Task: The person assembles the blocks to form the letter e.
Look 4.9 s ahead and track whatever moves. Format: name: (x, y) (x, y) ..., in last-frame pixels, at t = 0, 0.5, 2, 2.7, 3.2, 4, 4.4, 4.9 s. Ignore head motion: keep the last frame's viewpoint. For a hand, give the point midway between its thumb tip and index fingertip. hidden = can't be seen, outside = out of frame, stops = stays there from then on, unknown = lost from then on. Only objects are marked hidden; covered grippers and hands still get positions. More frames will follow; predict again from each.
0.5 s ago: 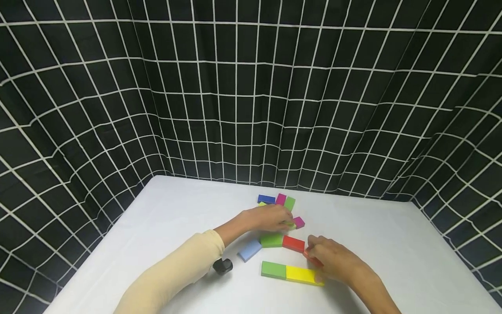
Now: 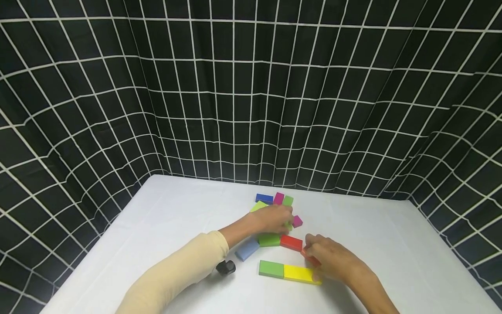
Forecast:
small lime green square block: (289, 227) (264, 241) (254, 264) stops
left hand: (295, 230) (273, 245) (263, 268) (253, 257) (253, 256) (257, 247) (265, 210) (264, 208)

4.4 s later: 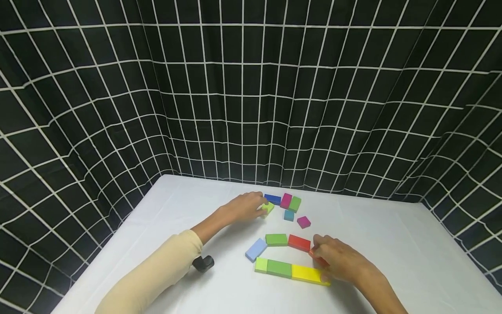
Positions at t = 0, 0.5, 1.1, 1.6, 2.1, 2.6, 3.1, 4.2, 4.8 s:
lime green rectangular block: (267, 208) (267, 209) (240, 258) (245, 271) stops
left hand: (273, 211) (271, 209) (250, 255) (253, 273) (251, 275) (251, 274) (252, 272) (273, 207) (272, 200)

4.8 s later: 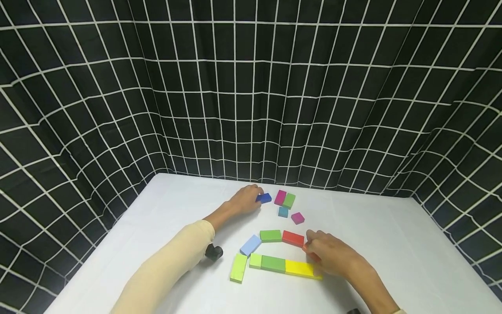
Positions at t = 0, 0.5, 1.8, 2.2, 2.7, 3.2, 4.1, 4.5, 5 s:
dark blue rectangular block: (264, 198) (242, 219) (249, 305) (245, 298) (243, 297) (242, 297) stops
left hand: (267, 197) (246, 214) outside outside outside outside (248, 305) (275, 220) (282, 201)

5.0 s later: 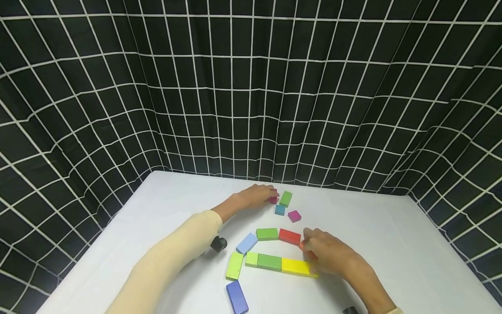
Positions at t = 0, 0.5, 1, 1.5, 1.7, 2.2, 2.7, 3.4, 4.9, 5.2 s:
magenta rectangular block: (273, 199) (266, 203) (268, 241) outside outside outside outside outside outside outside
left hand: (279, 199) (270, 203) (271, 239) outside outside outside outside outside (288, 200) (287, 199)

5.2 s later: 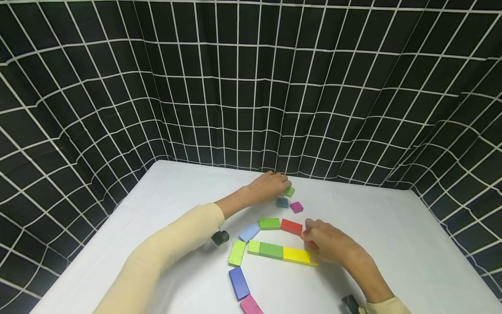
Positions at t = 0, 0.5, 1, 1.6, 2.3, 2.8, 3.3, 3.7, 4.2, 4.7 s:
green rectangular block: (289, 191) (293, 304) (284, 313) outside outside outside stops
left hand: (291, 192) (296, 303) outside outside outside (264, 258) (254, 255) (254, 255) stops
right hand: (314, 257) (315, 257) (314, 256) (313, 254) (312, 254) (311, 255) (311, 255) (312, 255) (308, 248) (286, 204)

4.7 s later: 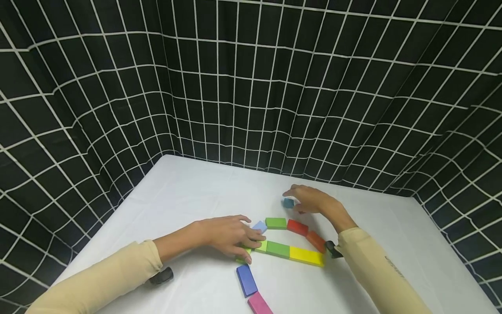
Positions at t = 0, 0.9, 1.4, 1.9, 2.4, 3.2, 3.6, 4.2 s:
small teal square block: (288, 203) (299, 216) outside outside outside hidden hidden hidden
right hand: (294, 205) (302, 220) outside outside outside (315, 277) (310, 208) (307, 211)

